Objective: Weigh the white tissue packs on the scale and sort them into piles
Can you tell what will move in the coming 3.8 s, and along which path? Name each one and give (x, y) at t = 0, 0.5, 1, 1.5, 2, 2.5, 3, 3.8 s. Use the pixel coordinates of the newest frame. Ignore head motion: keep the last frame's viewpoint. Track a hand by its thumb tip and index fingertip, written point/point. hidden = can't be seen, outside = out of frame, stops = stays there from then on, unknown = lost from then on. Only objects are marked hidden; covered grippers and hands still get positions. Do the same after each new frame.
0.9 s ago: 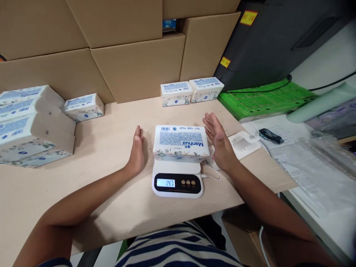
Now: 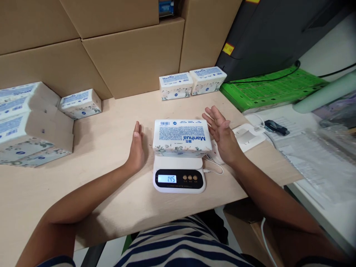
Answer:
white Manhua tissue pack: (182, 138) (182, 138) (182, 138) (158, 127) (86, 104) (74, 103) (64, 100) (41, 94)
left hand: (134, 129)/(138, 119) (121, 127)/(130, 119) (114, 125)/(125, 117) (141, 156)/(123, 112) (76, 105)/(64, 96) (67, 107)/(53, 101) (105, 140)/(82, 118) (113, 142)/(103, 130)
right hand: (227, 122)/(209, 103) (289, 124)/(273, 92) (277, 150)/(277, 123) (161, 169)/(185, 117) (107, 113)/(99, 98) (90, 111)/(84, 97) unknown

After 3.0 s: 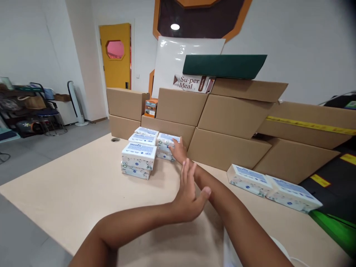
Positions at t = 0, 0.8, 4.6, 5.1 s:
white Manhua tissue pack: (174, 140) (168, 134) stops
white Manhua tissue pack: (248, 180) (248, 180) (252, 142) (281, 237)
left hand: (208, 187)/(197, 162) (192, 187)/(183, 172) (259, 144)/(233, 127) (260, 237)/(250, 202)

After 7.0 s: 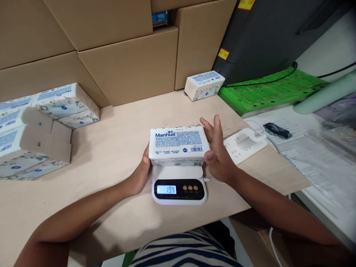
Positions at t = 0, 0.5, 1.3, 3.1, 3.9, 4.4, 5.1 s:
white Manhua tissue pack: (179, 145) (179, 146) (179, 146) (71, 132) (100, 127) (107, 138) (78, 139)
left hand: (145, 155)/(160, 136) (144, 156)/(156, 136) (141, 156)/(158, 137) (66, 166)/(13, 129) (81, 180)/(79, 165) (82, 179)/(80, 165) (74, 180)/(68, 165)
right hand: (206, 157)/(216, 113) (208, 156)/(216, 115) (210, 159)/(213, 115) (72, 116)/(84, 73) (107, 134)/(97, 117) (125, 136)/(109, 125) (86, 145)/(81, 129)

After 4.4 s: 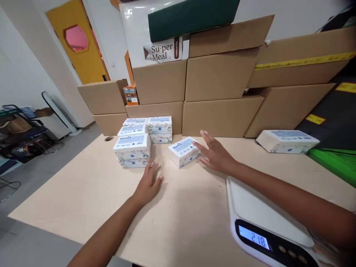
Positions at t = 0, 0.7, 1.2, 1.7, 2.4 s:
white Manhua tissue pack: (185, 151) (161, 144) (161, 144) (161, 145) (158, 146)
left hand: (161, 175)/(159, 164) (157, 173)/(152, 160) (151, 168)/(148, 159) (144, 166)/(138, 159) (138, 161)/(125, 157)
right hand: (200, 155)/(192, 142) (164, 151)/(164, 139) (163, 150)/(163, 138) (163, 150)/(164, 139) (158, 148)/(159, 136)

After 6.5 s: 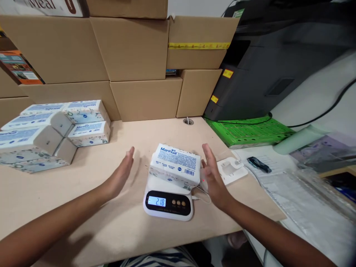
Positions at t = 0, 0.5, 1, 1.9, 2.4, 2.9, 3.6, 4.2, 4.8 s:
left hand: (130, 151)/(136, 146) (149, 174)/(155, 156) (152, 173)/(156, 156) (151, 176)/(155, 156) (144, 171)/(150, 153) (141, 173)/(146, 154) (138, 166)/(147, 155) (136, 162)/(146, 154) (90, 144)/(120, 130)
right hand: (203, 166)/(204, 143) (181, 184)/(185, 147) (185, 182)/(188, 151) (187, 179)/(189, 154) (201, 178)/(195, 147) (192, 187)/(192, 147) (193, 188)/(194, 147) (213, 179)/(209, 140) (288, 199)/(282, 160)

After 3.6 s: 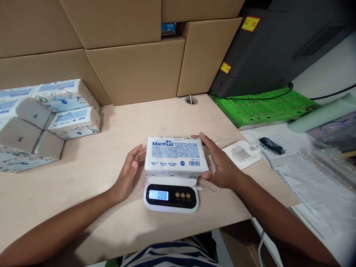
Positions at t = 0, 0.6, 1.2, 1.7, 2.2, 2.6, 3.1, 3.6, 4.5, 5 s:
white Manhua tissue pack: (175, 156) (176, 157) (176, 157) (154, 156) (38, 89) (70, 120) (71, 124) (72, 121) (57, 120) (57, 120)
white Manhua tissue pack: (16, 139) (16, 139) (16, 139) (16, 139) (16, 139) (16, 139) (16, 139) (16, 139) (16, 139) outside
left hand: (132, 160)/(143, 146) (129, 156)/(141, 145) (51, 145)/(100, 119) (67, 187)/(95, 128) unknown
right hand: (199, 182)/(199, 133) (225, 173)/(219, 123) (329, 198)/(329, 148) (167, 237)/(188, 149) (42, 116)/(39, 48) (85, 121)/(73, 111) (62, 136)/(48, 129) (58, 132)/(42, 125) (12, 137)/(48, 117) outside

